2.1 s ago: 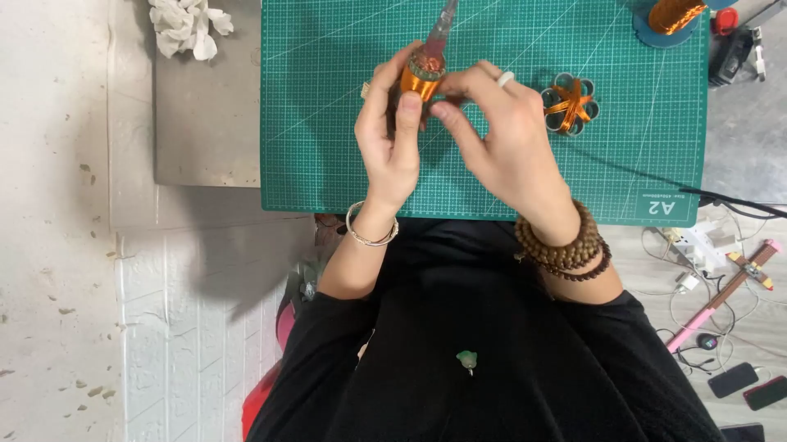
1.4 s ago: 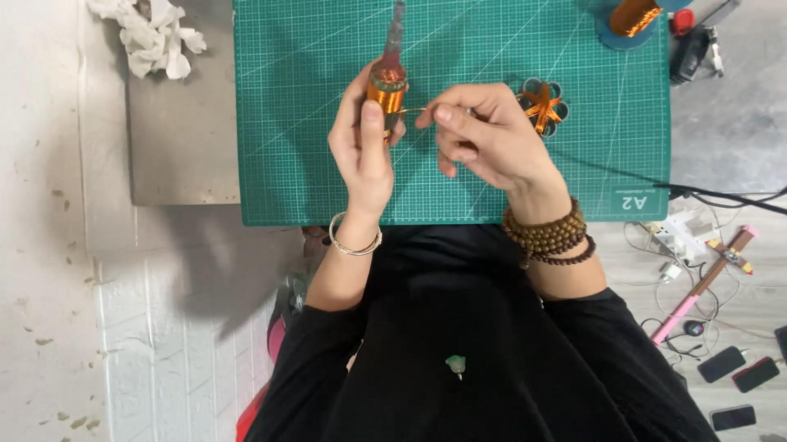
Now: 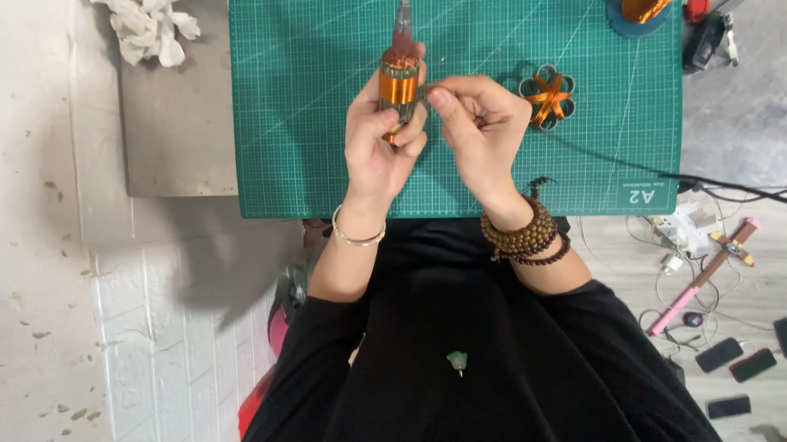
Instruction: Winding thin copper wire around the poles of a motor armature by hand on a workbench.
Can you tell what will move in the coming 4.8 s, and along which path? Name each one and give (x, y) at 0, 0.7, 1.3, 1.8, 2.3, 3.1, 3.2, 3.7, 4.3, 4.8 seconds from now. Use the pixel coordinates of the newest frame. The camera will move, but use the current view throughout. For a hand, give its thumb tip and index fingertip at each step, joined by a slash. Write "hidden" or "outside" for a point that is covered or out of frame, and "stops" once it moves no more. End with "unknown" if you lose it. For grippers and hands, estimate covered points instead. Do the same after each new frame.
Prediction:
motor armature with copper winding: (397, 86) (402, 84) (404, 95) (409, 84) (411, 84) (417, 86) stops
left hand: (401, 108)/(418, 53) (381, 88)/(416, 47) (399, 112)/(428, 73) (398, 96)/(428, 46) (400, 107)/(423, 43) (407, 105)/(420, 45) (400, 104)/(420, 55) (389, 93)/(411, 44) (407, 99)/(417, 52) (416, 109)/(423, 56)
right hand: (438, 94)/(429, 92) (428, 94)/(426, 96) (434, 100)/(431, 105) (439, 92)/(438, 100) (438, 86)/(436, 88) (442, 100)/(441, 108) stops

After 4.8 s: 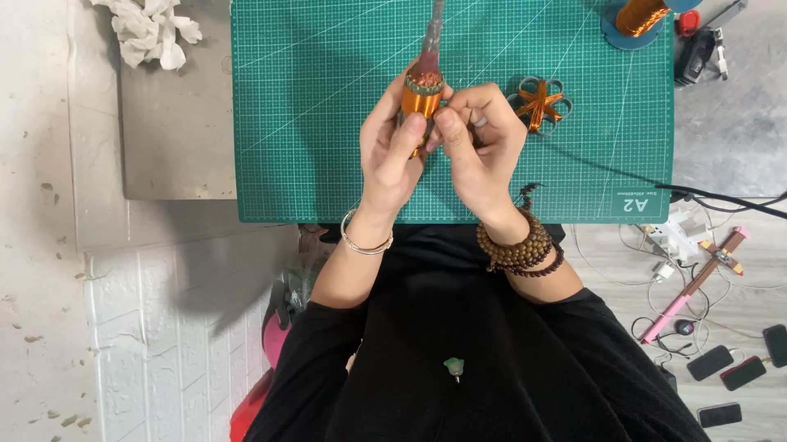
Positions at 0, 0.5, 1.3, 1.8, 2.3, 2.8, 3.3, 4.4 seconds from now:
left hand: (418, 118)/(425, 67) (396, 103)/(417, 63) (406, 108)/(424, 61) (407, 111)/(428, 65) (403, 104)/(428, 62) (410, 107)/(433, 70) (404, 109)/(417, 54) (415, 108)/(423, 64)

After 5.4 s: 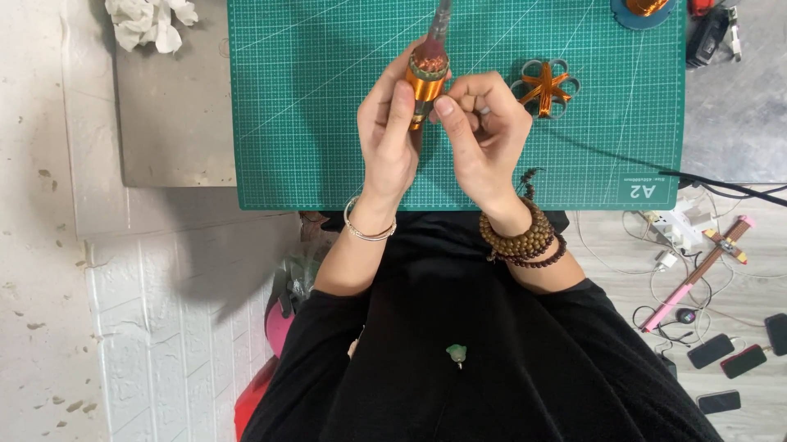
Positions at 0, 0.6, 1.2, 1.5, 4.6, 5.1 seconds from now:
motor armature with copper winding: (425, 80) (430, 80) (423, 81) (426, 89) (133, 77) (113, 81)
thin copper wire strand: (440, 99) (444, 97) (441, 95) (447, 102) (399, 48) (386, 65)
left hand: (405, 88)/(421, 47) (412, 86)/(425, 41) (417, 97)/(436, 49) (417, 101)/(442, 56) (141, 109)/(123, 43) (122, 107)/(105, 49)
right hand: (443, 95)/(444, 106) (447, 95)/(448, 106) (444, 94)/(448, 108) (449, 99)/(450, 107) outside/(659, 26) (654, 31)/(664, 51)

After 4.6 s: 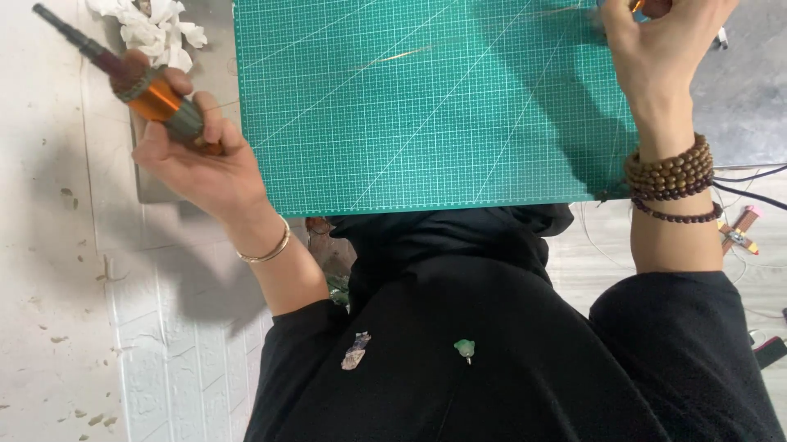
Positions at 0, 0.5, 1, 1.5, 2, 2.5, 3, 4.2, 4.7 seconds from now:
motor armature with copper winding: (150, 93) (132, 98) (357, 59) (402, 48) (407, 59) (412, 45) (412, 52) stops
thin copper wire strand: (396, 56) (384, 75) (414, 69) (424, 68) (429, 72) (431, 57) (432, 65) stops
left hand: (158, 122)/(141, 63) (141, 121)/(125, 69) (358, 79)/(345, 25) (399, 69)/(394, 12) (408, 76)/(415, 24) (400, 58)/(409, 12) (404, 62)/(424, 18) (417, 67)/(415, 15) (395, 59)/(413, 20)
right hand: outside/(642, 20) (640, 27)/(651, 45) (454, 90)/(458, 40) (424, 62)/(436, 74) (430, 67)/(438, 76) (430, 60)/(438, 63) (430, 65)/(436, 69) (433, 65)/(441, 69) (434, 69)/(444, 74)

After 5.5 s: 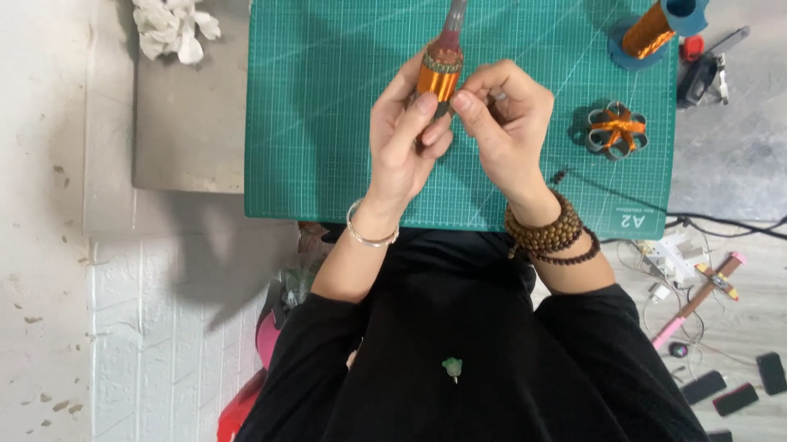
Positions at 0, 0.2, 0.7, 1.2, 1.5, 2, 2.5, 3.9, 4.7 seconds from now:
left hand: (433, 98)/(442, 49) (437, 105)/(445, 56) (409, 84)/(435, 52) (421, 87)/(443, 39) (430, 88)/(441, 39) (420, 84)/(443, 34) (424, 86)/(450, 38) (424, 89)/(446, 44) (445, 93)/(462, 50)
right hand: (457, 94)/(464, 102) (452, 97)/(457, 103) (447, 95)/(453, 102) (453, 96)/(460, 108) (453, 97)/(459, 107) (457, 98)/(462, 107) (463, 93)/(471, 104) (466, 100)/(470, 108) (473, 93)/(477, 99)

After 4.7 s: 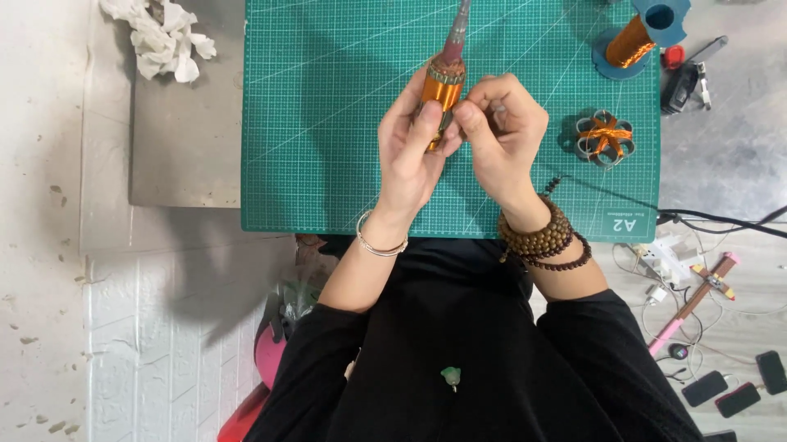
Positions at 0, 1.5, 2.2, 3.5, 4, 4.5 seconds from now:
motor armature with copper winding: (441, 90) (436, 85) (432, 91) (428, 95) (430, 92) (427, 101)
left hand: (434, 105)/(450, 63) (425, 101)/(444, 61) (423, 104)/(438, 65) (416, 106)/(440, 78) (416, 105)/(435, 71) (409, 101)/(439, 68)
right hand: (461, 104)/(466, 110) (448, 106)/(457, 110) stops

